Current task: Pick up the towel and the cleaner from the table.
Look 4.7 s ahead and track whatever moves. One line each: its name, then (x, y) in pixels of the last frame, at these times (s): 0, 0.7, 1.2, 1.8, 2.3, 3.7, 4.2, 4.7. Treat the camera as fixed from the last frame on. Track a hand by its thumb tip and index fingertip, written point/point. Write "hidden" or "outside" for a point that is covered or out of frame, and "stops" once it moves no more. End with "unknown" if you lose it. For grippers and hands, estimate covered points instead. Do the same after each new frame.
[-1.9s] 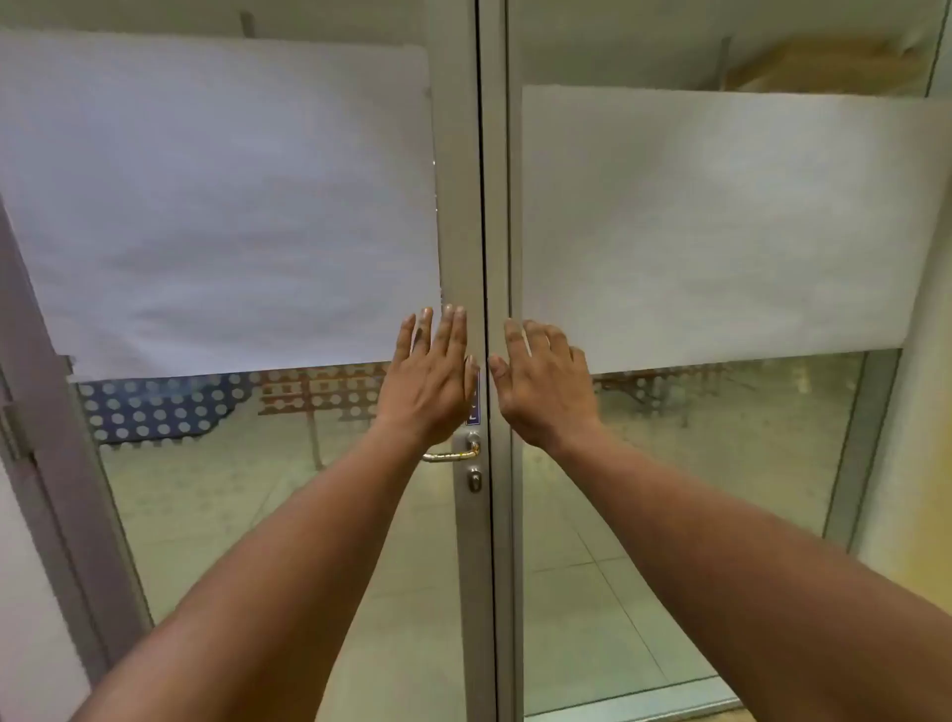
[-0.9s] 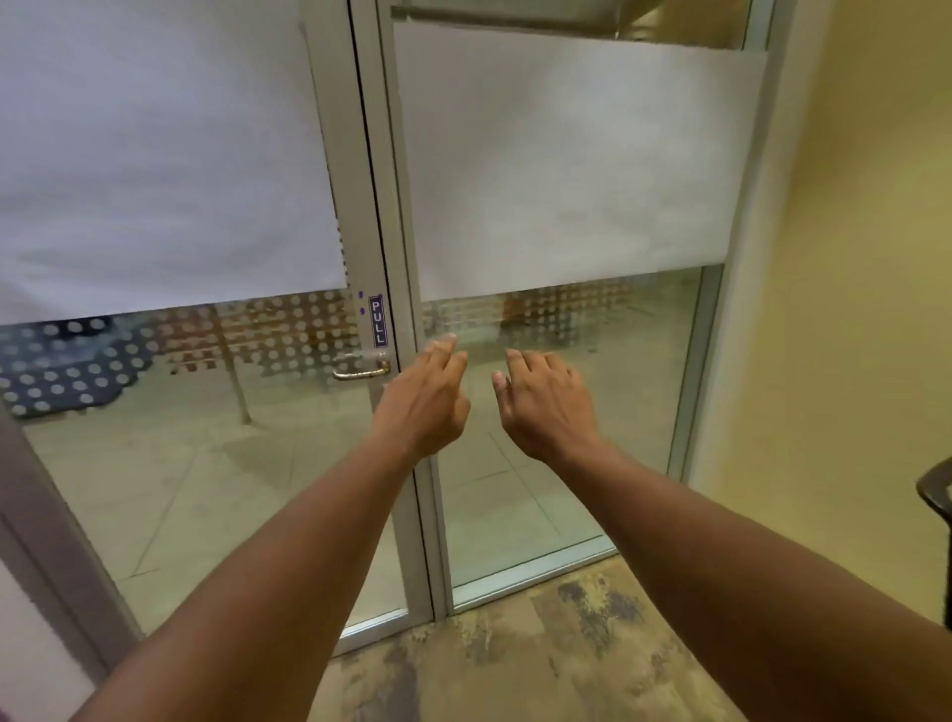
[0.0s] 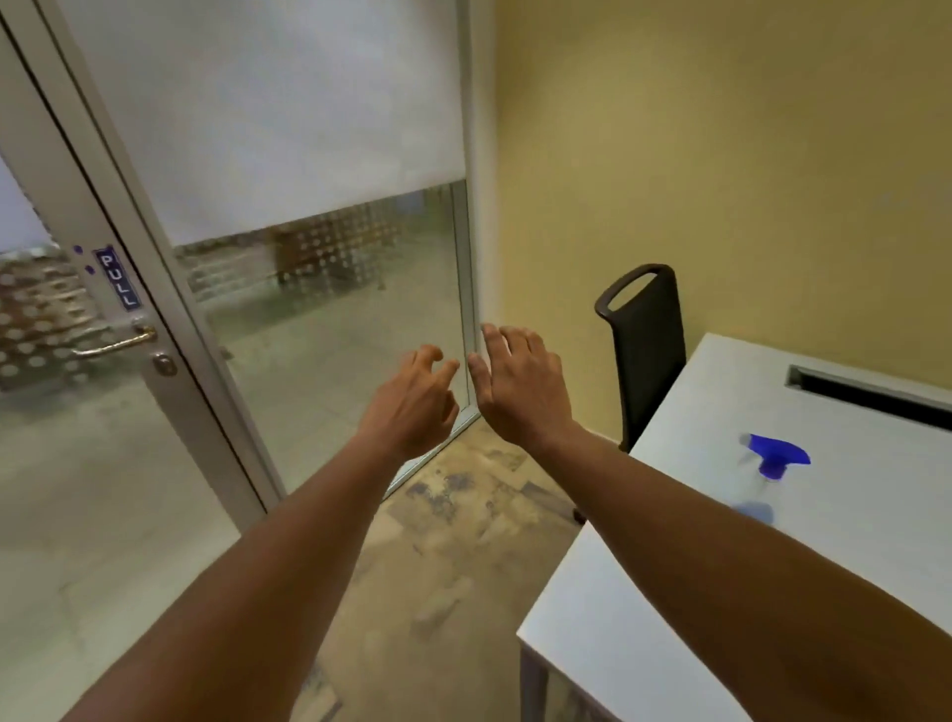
orange towel with black trim: hidden (722, 588) (722, 588) (726, 585) (723, 575) (684, 491) (672, 485) (681, 486)
left hand: (453, 397)/(453, 358) (639, 451)/(648, 409) (716, 497)/(709, 496) (733, 596)/(727, 570) (719, 571)/(709, 574) (696, 470)/(697, 496) (671, 446)/(696, 470) (682, 447)/(685, 456)
right hand: (476, 356)/(490, 328) (677, 409)/(681, 399) (748, 504)/(749, 508) (727, 548)/(748, 568) (718, 537)/(728, 556) (696, 540)/(680, 526) (658, 496)/(650, 471) (772, 498)/(790, 489)

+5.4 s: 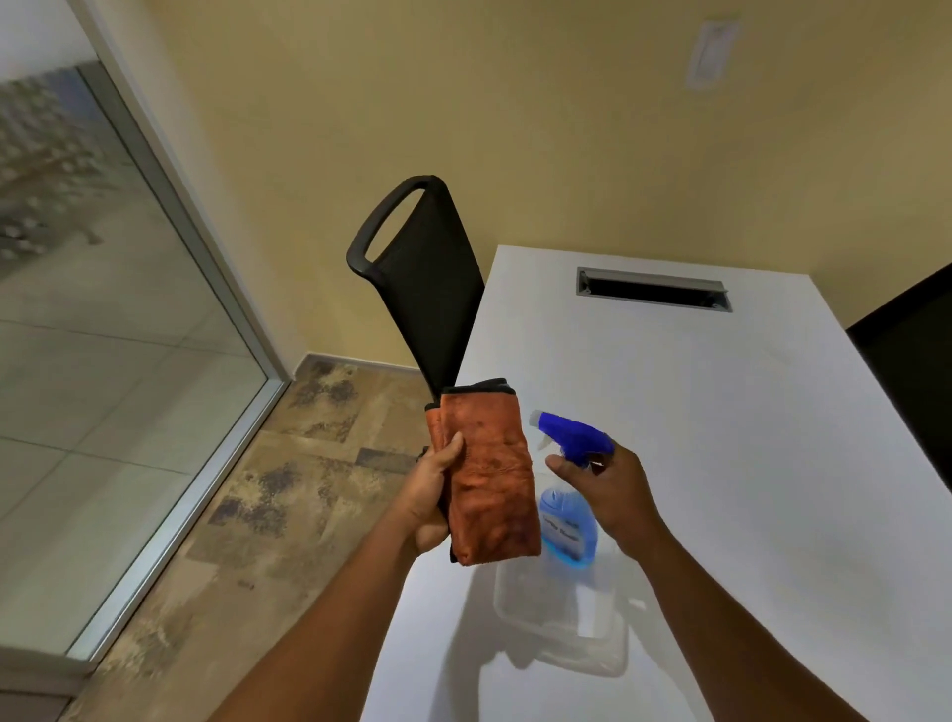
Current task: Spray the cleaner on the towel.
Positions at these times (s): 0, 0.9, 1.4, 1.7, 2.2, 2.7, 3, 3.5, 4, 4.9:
orange towel with black trim: (486, 473) (480, 441) (486, 439) (486, 449) (484, 450) (474, 440) (471, 440) (470, 441) (470, 449) (468, 454)
blue cleaner spray bottle: (570, 499) (576, 558) (582, 564) (580, 555) (585, 569) (585, 627) (597, 627) (611, 619) (578, 610) (572, 551)
left hand: (468, 435)/(485, 442) (462, 408)/(478, 415) (462, 401)/(478, 409) (468, 410)/(481, 416) (462, 412)/(478, 418) (450, 402)/(471, 409) (446, 403)/(470, 412) (442, 408)/(465, 413) (447, 413)/(470, 419) (450, 417)/(469, 423)
right hand: (549, 460)/(570, 442) (523, 452)/(532, 454) (529, 439)/(540, 445) (523, 421)/(535, 427) (521, 434)/(530, 443) (553, 489)/(487, 482) (506, 519)/(531, 545) (536, 499)/(561, 527) (485, 484)/(505, 501) (488, 409)/(502, 420)

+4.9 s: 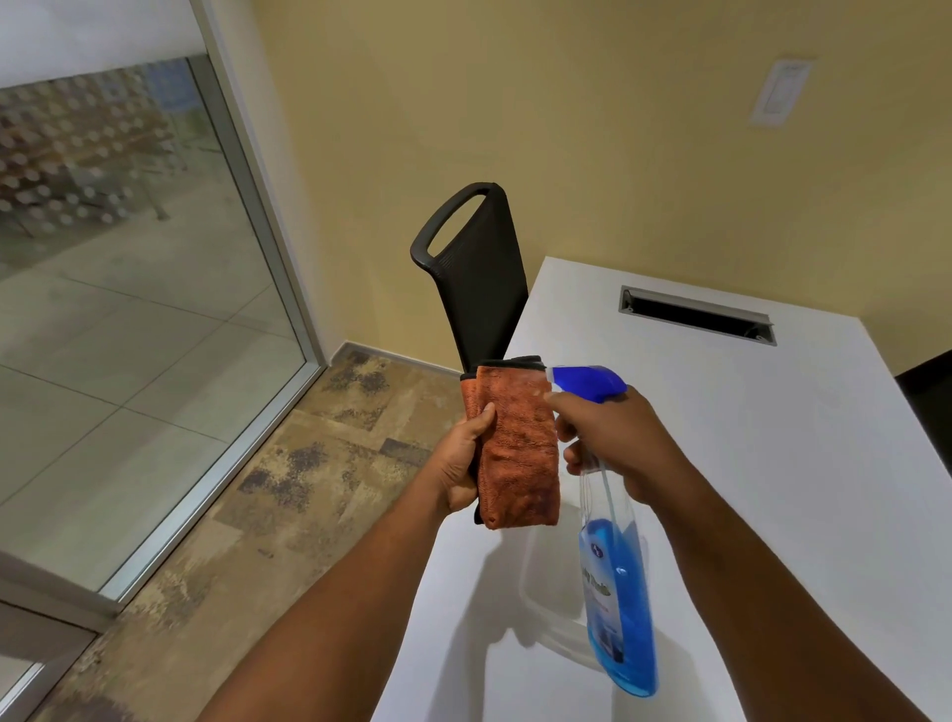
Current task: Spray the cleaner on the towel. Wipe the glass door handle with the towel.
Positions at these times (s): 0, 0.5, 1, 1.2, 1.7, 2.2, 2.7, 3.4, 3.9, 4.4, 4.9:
orange towel with black trim: (513, 444) (510, 435) (506, 446) (502, 452) (506, 459) (499, 464) (515, 460) (532, 473) (528, 488) (505, 503) (370, 611)
blue cleaner spray bottle: (611, 540) (642, 576) (657, 531) (633, 479) (594, 480) (589, 483) (594, 491) (595, 493) (592, 487) (605, 482) (605, 482)
left hand: (501, 406)/(516, 415) (494, 399)/(510, 409) (490, 410)/(511, 420) (487, 415)/(507, 425) (493, 421)/(503, 431) (487, 427)/(493, 437) (504, 424)/(512, 436) (520, 435)/(525, 447) (513, 451)/(520, 460) (485, 465)/(495, 470) (345, 565)/(363, 556)
right hand: (547, 397)/(557, 411) (577, 454)/(587, 475) (617, 423)/(618, 411) (627, 427)/(615, 404) (576, 451)/(569, 427) (571, 451)/(563, 421) (591, 479)/(598, 449) (605, 479)/(615, 456) (610, 480)/(616, 467) (579, 493)/(575, 492) (391, 572)/(380, 571)

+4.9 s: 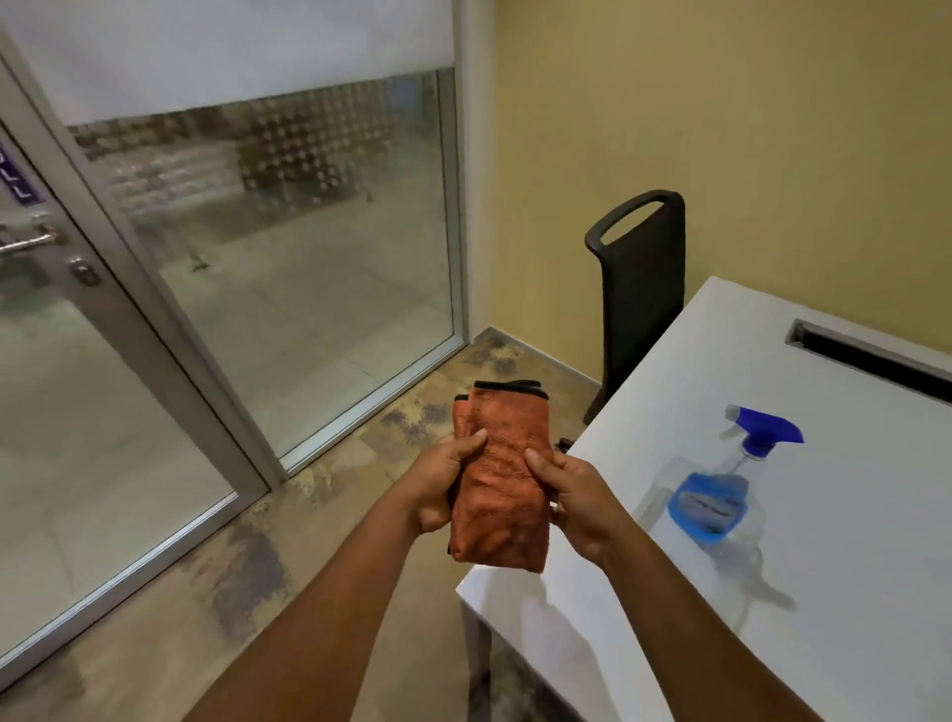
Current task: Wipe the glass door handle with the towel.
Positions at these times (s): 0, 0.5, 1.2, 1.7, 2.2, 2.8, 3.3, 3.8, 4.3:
orange towel with black trim: (501, 476) (289, 518) (116, 437) (65, 360) outside outside outside outside outside
left hand: (492, 435)/(502, 441) (275, 468)/(286, 463) (67, 389)/(94, 390) (16, 322)/(7, 335) outside outside outside outside outside
right hand: (526, 448)/(514, 453) (302, 484)/(296, 495) (111, 388)/(111, 404) (54, 311)/(55, 329) outside outside outside outside outside

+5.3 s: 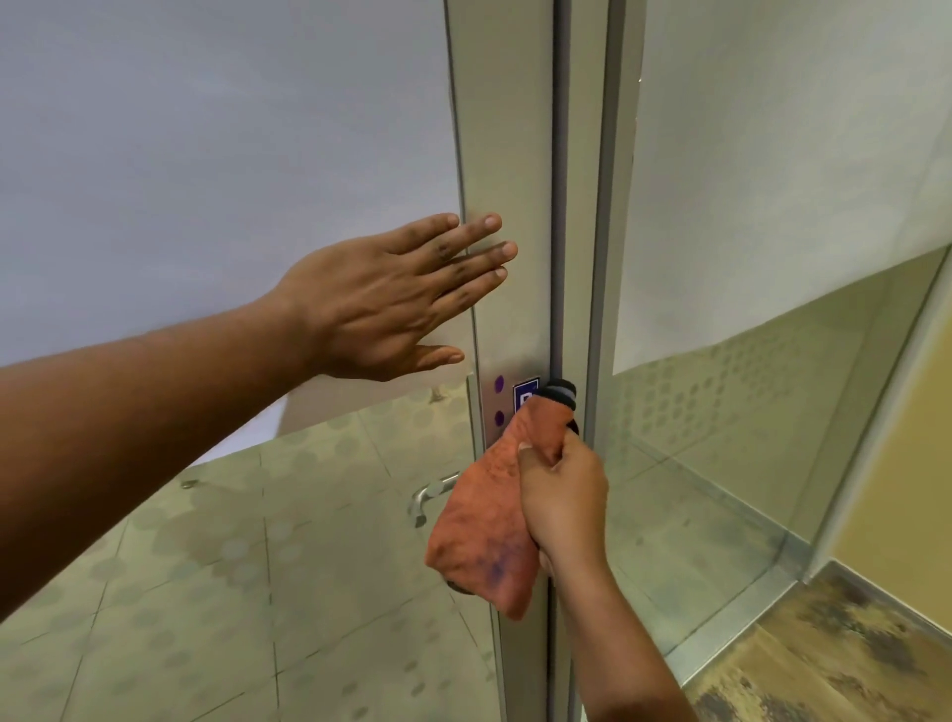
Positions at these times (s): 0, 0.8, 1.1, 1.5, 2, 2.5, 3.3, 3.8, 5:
orange towel with black trim: (501, 503) (477, 524) (460, 503) (467, 474) (513, 431) (514, 480) (557, 496) (509, 520) (532, 525)
right hand: (526, 439)/(520, 445) (508, 459)/(500, 456) (494, 442)/(489, 434) (500, 408)/(495, 403) (519, 379)/(520, 347) (519, 421)/(509, 423) (562, 427)/(548, 418) (511, 457)/(501, 468) (524, 455)/(514, 460)

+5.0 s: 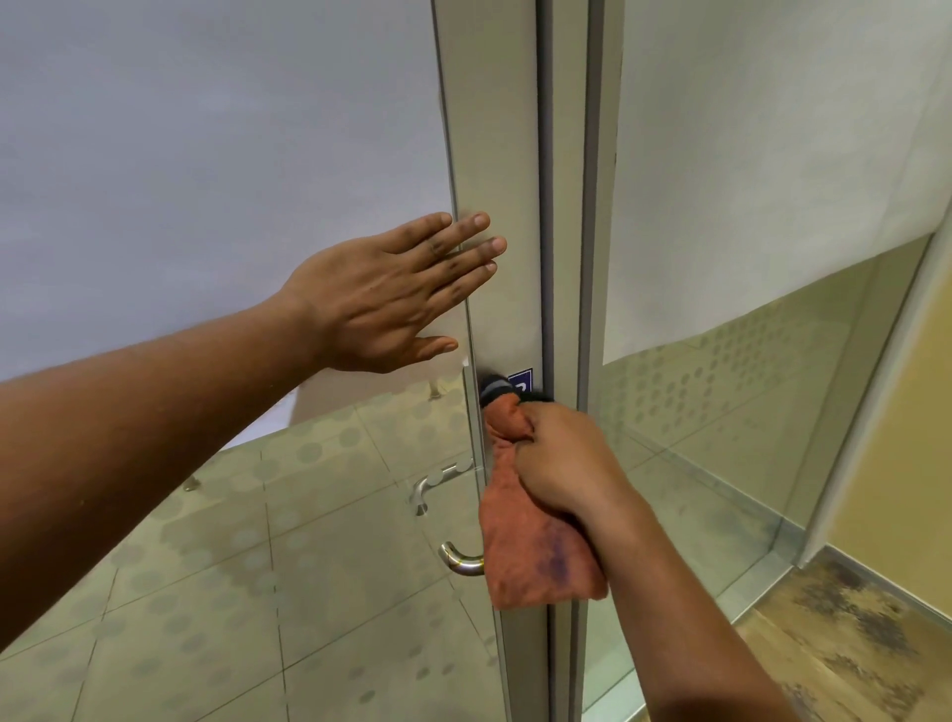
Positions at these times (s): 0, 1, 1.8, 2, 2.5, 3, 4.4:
orange towel with black trim: (528, 506) (570, 526) (543, 564) (540, 570) (527, 577) (566, 576) (506, 644)
right hand: (519, 441)/(509, 446) (550, 507)/(527, 499) (519, 521)/(511, 533) (535, 536)/(510, 532) (534, 555)/(506, 533) (588, 554)/(574, 516) (521, 627)/(512, 576)

